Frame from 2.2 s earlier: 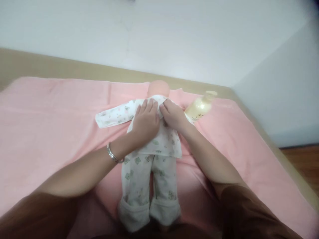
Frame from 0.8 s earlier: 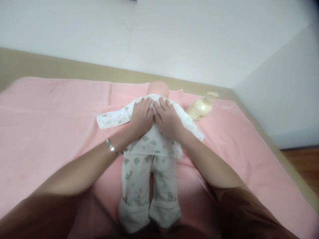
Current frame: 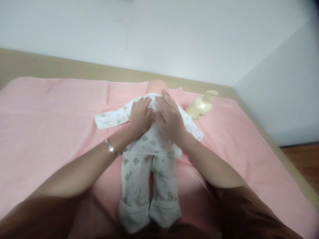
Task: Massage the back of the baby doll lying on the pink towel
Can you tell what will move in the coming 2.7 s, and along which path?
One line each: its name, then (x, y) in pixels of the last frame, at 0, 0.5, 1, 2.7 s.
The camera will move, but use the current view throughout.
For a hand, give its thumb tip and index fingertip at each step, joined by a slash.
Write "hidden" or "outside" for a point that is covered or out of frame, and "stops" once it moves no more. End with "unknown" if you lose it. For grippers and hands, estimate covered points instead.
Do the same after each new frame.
left hand: (150, 108)/(153, 100) (149, 109)/(153, 101) (149, 107)/(152, 101) (185, 77)/(202, 75)
right hand: (158, 113)/(152, 99) (159, 113)/(150, 104) (154, 118)/(147, 104) unknown

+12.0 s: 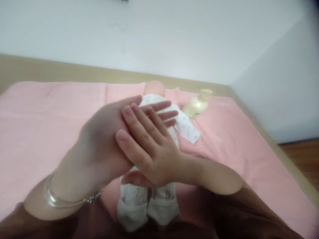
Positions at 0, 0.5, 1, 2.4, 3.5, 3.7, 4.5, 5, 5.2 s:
right hand: (112, 186)/(106, 136) (126, 171)/(112, 156) (136, 134)/(128, 114) (153, 107)/(151, 96) (149, 113)/(145, 102) (155, 106)/(153, 96) (158, 106)/(156, 97) (152, 116)/(148, 104) (153, 112)/(153, 99)

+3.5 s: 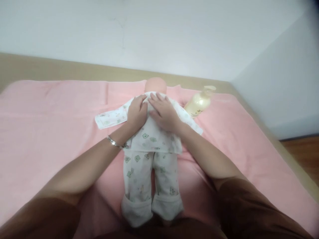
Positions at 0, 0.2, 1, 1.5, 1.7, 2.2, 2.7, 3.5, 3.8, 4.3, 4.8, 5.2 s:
left hand: (145, 102)/(149, 97) (151, 107)/(150, 94) (156, 111)/(155, 100) (149, 105)/(152, 98) (150, 105)/(153, 99) (155, 109)/(155, 100) (153, 111)/(155, 99) (155, 112)/(156, 104) (149, 104)/(148, 99) stops
right hand: (151, 111)/(147, 99) (156, 104)/(154, 94) (160, 104)/(158, 94) (154, 113)/(149, 101) (155, 110)/(155, 97) (160, 104)/(159, 95) (159, 106)/(158, 98) (159, 105)/(160, 99) (156, 109)/(158, 102) (157, 108)/(160, 101) (157, 108)/(158, 97) (157, 108)/(158, 96)

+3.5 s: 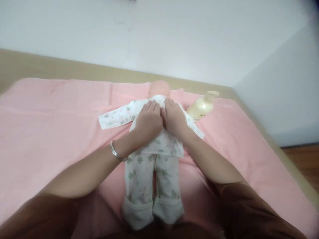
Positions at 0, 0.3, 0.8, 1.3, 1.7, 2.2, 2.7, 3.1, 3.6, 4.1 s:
left hand: (158, 114)/(160, 106) (153, 106)/(152, 101) (155, 110)/(154, 100) (154, 108)/(153, 99) (154, 108)/(154, 99) (154, 108)/(154, 99) (153, 110)/(158, 103) (157, 110)/(157, 103) (153, 105)/(155, 104) (157, 112)/(160, 110)
right hand: (163, 107)/(164, 101) (160, 111)/(161, 104) (161, 110)/(164, 103) (161, 110)/(162, 99) (161, 110)/(162, 99) (160, 111)/(162, 99) (160, 114)/(162, 102) (163, 105)/(161, 105) (161, 115)/(162, 115) (160, 109)/(161, 109)

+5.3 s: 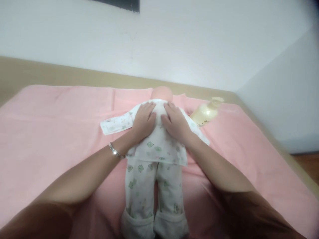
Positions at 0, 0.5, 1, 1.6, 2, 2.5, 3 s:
left hand: (153, 111)/(155, 105) (147, 107)/(149, 105) (144, 108)/(147, 104) (154, 114)/(155, 105) (200, 101)/(198, 97) (195, 88)/(211, 87) (174, 90)/(181, 93)
right hand: (164, 114)/(162, 105) (161, 116)/(158, 106) (160, 116)/(157, 106) (166, 110)/(162, 103) (233, 76)/(236, 54) (202, 89)/(199, 93) (200, 91)/(200, 105)

